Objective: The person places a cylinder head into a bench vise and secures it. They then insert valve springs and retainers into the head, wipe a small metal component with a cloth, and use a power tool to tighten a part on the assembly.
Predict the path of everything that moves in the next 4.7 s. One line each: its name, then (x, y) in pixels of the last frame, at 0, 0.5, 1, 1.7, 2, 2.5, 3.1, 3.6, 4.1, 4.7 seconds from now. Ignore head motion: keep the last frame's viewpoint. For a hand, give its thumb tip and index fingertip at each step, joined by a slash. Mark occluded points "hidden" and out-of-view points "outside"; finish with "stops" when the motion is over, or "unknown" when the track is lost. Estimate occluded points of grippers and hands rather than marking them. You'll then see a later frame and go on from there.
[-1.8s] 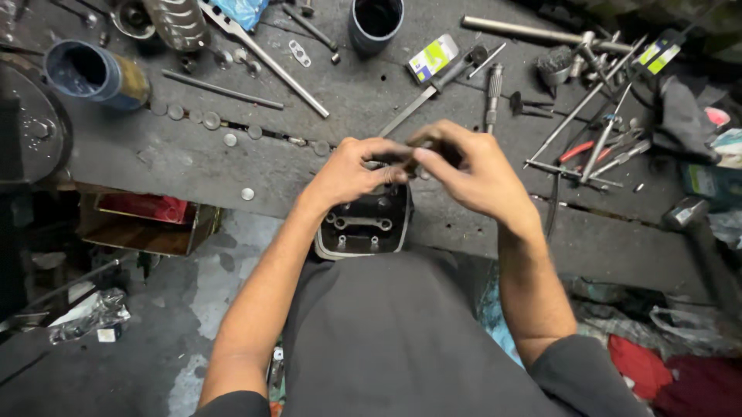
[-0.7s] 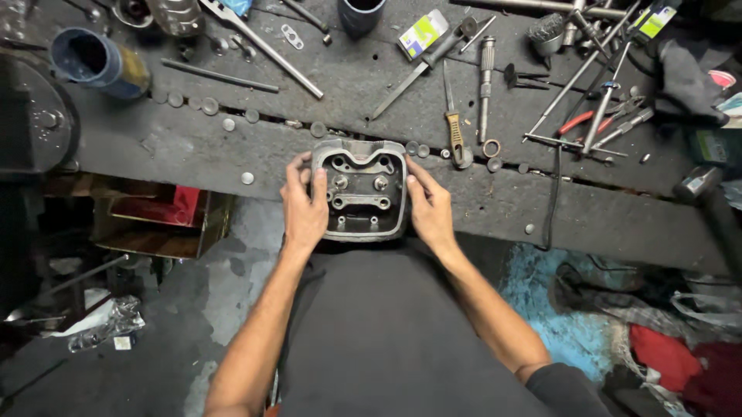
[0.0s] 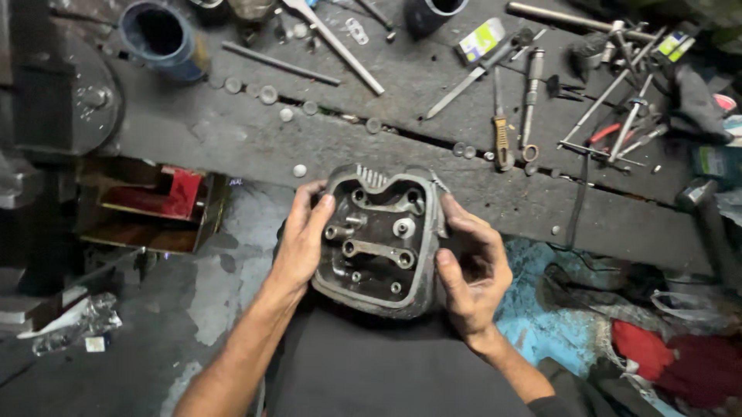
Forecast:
metal cylinder head: (377, 241) (344, 235) (373, 233) (456, 279) (461, 283) (365, 259) (171, 243) outside outside outside
left hand: (329, 200)/(335, 188) (302, 196)/(308, 192) (311, 199)/(307, 195) (405, 281)/(363, 256) (403, 283)/(363, 254) (342, 294)/(293, 269) (126, 360)/(19, 340) outside outside (12, 308)/outside
right hand: (442, 251)/(455, 221) (420, 238)/(426, 219) (455, 229)/(450, 211) (507, 243)/(499, 220) (522, 239)/(504, 218) (416, 185)/(390, 186) (267, 178)/(221, 114) outside (45, 194)/outside (117, 163)/(113, 140)

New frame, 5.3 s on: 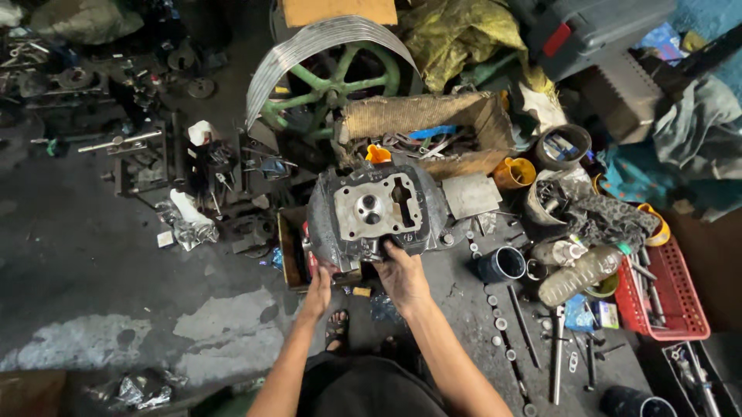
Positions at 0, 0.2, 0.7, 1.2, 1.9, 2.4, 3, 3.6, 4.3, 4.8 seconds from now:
metal cylinder head: (376, 212) (375, 210) (423, 339) (408, 309) (397, 287) stops
steel vise handle: (311, 262) (319, 275) (291, 188) (320, 294) (322, 297) (300, 247) (303, 231) (288, 191) (283, 192) (299, 293)
grey sliding vise jaw: (321, 220) (321, 220) (333, 221) (335, 228) (334, 231) (335, 231) (333, 232) (325, 226) (319, 226) (323, 229)
left hand: (326, 250)/(317, 237) (331, 300)/(331, 293) (292, 192)/(259, 153) (329, 314)/(319, 281) (331, 300)/(327, 277) (318, 232)/(309, 206) (301, 209)/(302, 170) (284, 180)/(261, 143) (282, 205)/(275, 161) (300, 298)/(284, 251)
right hand: (391, 245)/(392, 228) (387, 242)/(382, 232) (441, 364)/(436, 344) (417, 339)/(421, 312) (403, 316)/(409, 289) stops

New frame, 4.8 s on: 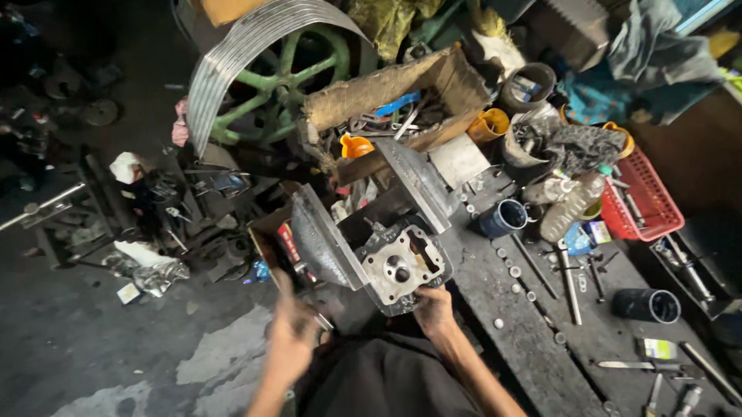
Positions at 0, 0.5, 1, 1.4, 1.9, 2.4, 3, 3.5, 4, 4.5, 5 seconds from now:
metal cylinder head: (402, 268) (404, 265) (396, 259) (384, 240) (373, 223) stops
steel vise handle: (313, 308) (298, 273) (260, 225) (302, 277) (319, 295) (305, 291) (282, 263) (312, 294) (316, 289) (319, 291) (308, 288)
left hand: (316, 312)/(282, 271) (308, 256)/(311, 242) (254, 227)/(204, 195) (317, 276)/(307, 248) (323, 290)/(331, 300) (321, 289)/(330, 298) (282, 203)/(298, 209) (367, 343)/(362, 346) (368, 324)/(357, 316) (354, 290)/(359, 291) (343, 280)/(339, 272)
right hand: (419, 289)/(415, 262) (420, 288)/(416, 260) (415, 283)/(412, 253) (403, 263)/(402, 241) (393, 249)/(386, 239) (390, 248)/(387, 240) (389, 246)/(384, 238) (388, 246)/(383, 240) (391, 247)/(388, 240) (391, 253)/(385, 238) (381, 259)/(389, 243)

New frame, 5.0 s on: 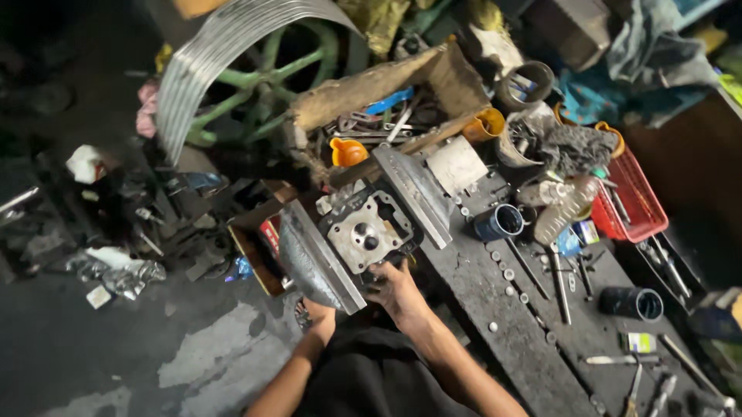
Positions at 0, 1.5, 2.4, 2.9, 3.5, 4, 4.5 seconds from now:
steel vise handle: (296, 292) (254, 295) hidden hidden hidden hidden hidden
steel engine valve: hidden hidden hidden (563, 271) (524, 299) (475, 319) (465, 321)
left hand: (332, 282)/(327, 274) (305, 355)/(303, 354) (366, 331)/(365, 342) (485, 326)/(488, 323) (488, 325)/(488, 299) (484, 328)/(481, 317) (469, 329)/(466, 319)
right hand: (375, 268)/(382, 248) (406, 338)/(404, 332) (472, 381)/(461, 367) (558, 277)/(560, 264) (530, 305)/(529, 296) (515, 250)/(526, 257) (512, 250)/(523, 258)

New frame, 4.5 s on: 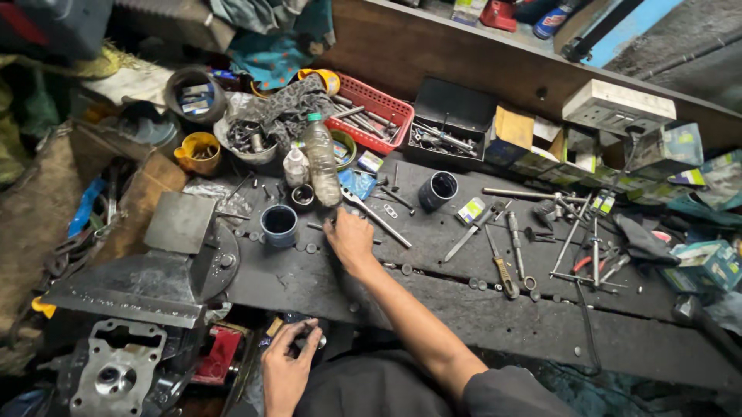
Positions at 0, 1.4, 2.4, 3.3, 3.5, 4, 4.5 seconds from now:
steel engine valve: (310, 326) (305, 307) (394, 330) (337, 255) (334, 258) (382, 273) (411, 304)
small metal valve guide: (333, 218) (317, 332) (271, 403) (304, 266) (309, 272) (308, 262) (341, 220)
left hand: (317, 330)/(310, 323) (307, 323)/(301, 322) (279, 400)/(279, 407) (308, 269)/(311, 261) (315, 272)/(318, 265) (318, 263)/(314, 255) (346, 220)/(346, 208)
right hand: (324, 220)/(341, 216) (319, 304)/(317, 311) (391, 340)/(382, 331) (339, 265)/(342, 248) (332, 263)/(337, 248) (398, 273)/(396, 247) (425, 311)/(420, 279)

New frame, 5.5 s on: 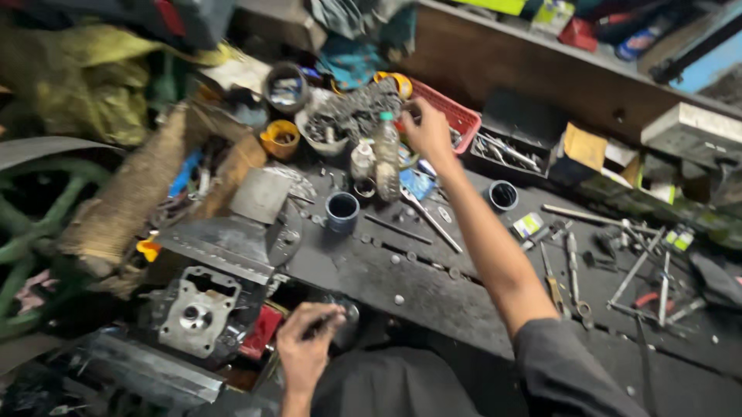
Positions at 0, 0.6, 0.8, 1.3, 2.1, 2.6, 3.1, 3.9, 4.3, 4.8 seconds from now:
steel engine valve: (333, 316) (292, 345) (291, 346) (293, 333) (318, 319) (320, 329) (320, 333) (449, 307) (458, 318) (457, 338)
teal cloth with orange dots: (351, 64) (351, 64) (351, 64) (330, 44) (381, 99) (379, 102) (407, 166) (489, 351) (457, 352) (447, 328)
grey patterned rag: (359, 110) (344, 92) (340, 105) stops
left hand: (342, 317)/(332, 309) (302, 344)/(295, 334) (297, 348)/(291, 338) (301, 334)/(294, 326) (326, 324)/(318, 314) (332, 331)/(324, 322) (331, 333)/(324, 322) (440, 342)/(431, 335) (459, 360)/(463, 352) (457, 381)/(465, 385)
right hand: (399, 118)/(402, 111) (332, 61)/(331, 49) (332, 67)/(325, 51) (327, 40)/(314, 9) (406, 50)/(406, 57) (385, 92)/(393, 85) outside (464, 336)/(459, 336) (422, 368)/(420, 371) (432, 322)/(433, 326)

